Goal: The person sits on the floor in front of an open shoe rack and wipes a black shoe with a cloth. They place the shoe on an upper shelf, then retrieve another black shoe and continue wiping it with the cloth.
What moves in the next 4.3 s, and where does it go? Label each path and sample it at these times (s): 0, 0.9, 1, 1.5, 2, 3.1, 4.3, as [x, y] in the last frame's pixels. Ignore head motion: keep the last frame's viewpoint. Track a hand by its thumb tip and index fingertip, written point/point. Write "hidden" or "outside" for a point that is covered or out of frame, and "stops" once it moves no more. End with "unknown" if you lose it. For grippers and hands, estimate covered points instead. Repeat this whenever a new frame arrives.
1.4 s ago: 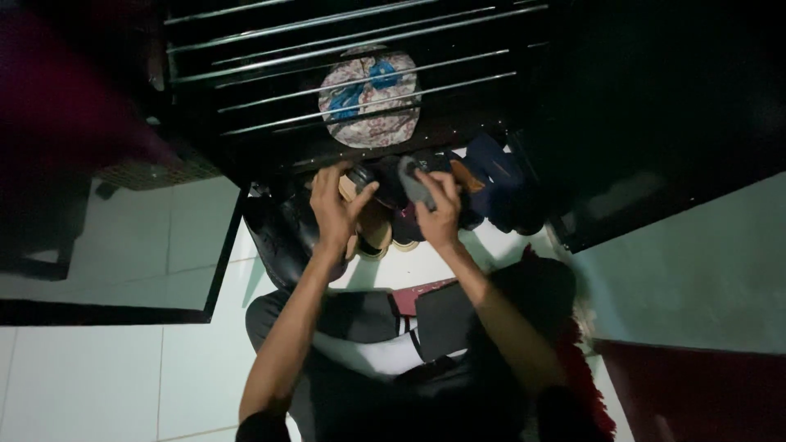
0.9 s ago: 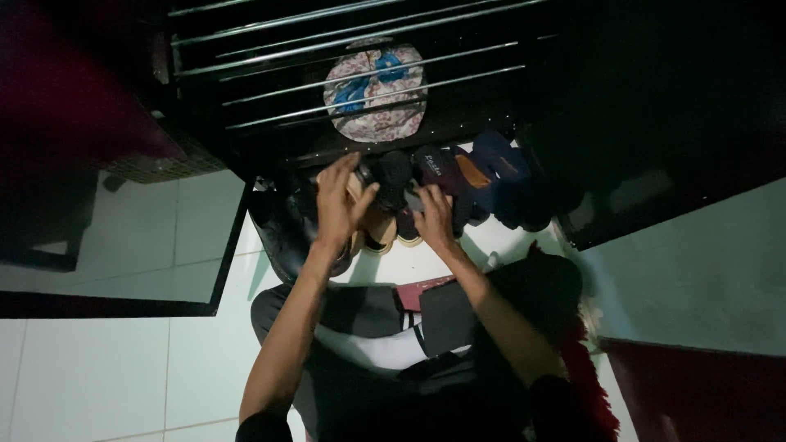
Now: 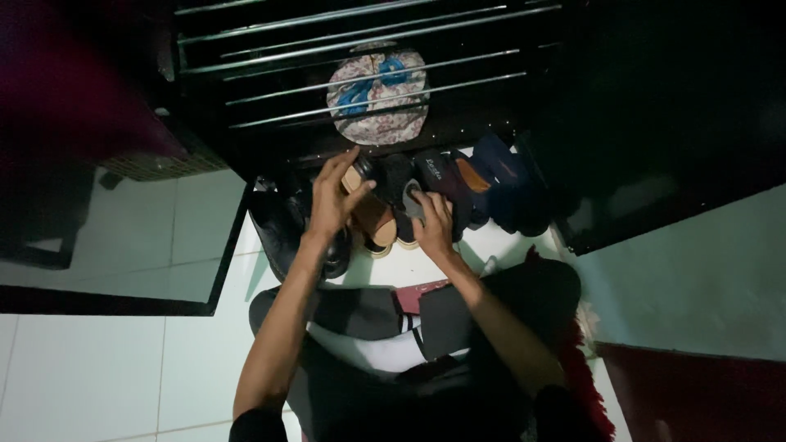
black shoe with tan insole: [359, 176] [362, 180] [362, 183] [349, 196] [350, 217] [362, 220] [353, 218]
gray cloth: [413, 199] [381, 177] [375, 168] [357, 185] [368, 186] [387, 194] [368, 197]
left hand: [374, 185]/[358, 148] [381, 192]/[367, 155] [385, 199]/[370, 166] [360, 206]/[347, 168] [340, 241]/[336, 206] [333, 242]/[340, 234] [323, 240]/[331, 222]
right hand: [414, 217]/[412, 192] [395, 194]/[378, 174] [387, 179]/[371, 162] [369, 206]/[357, 197] [379, 199]/[364, 181] [399, 204]/[385, 197] [382, 205]/[360, 196]

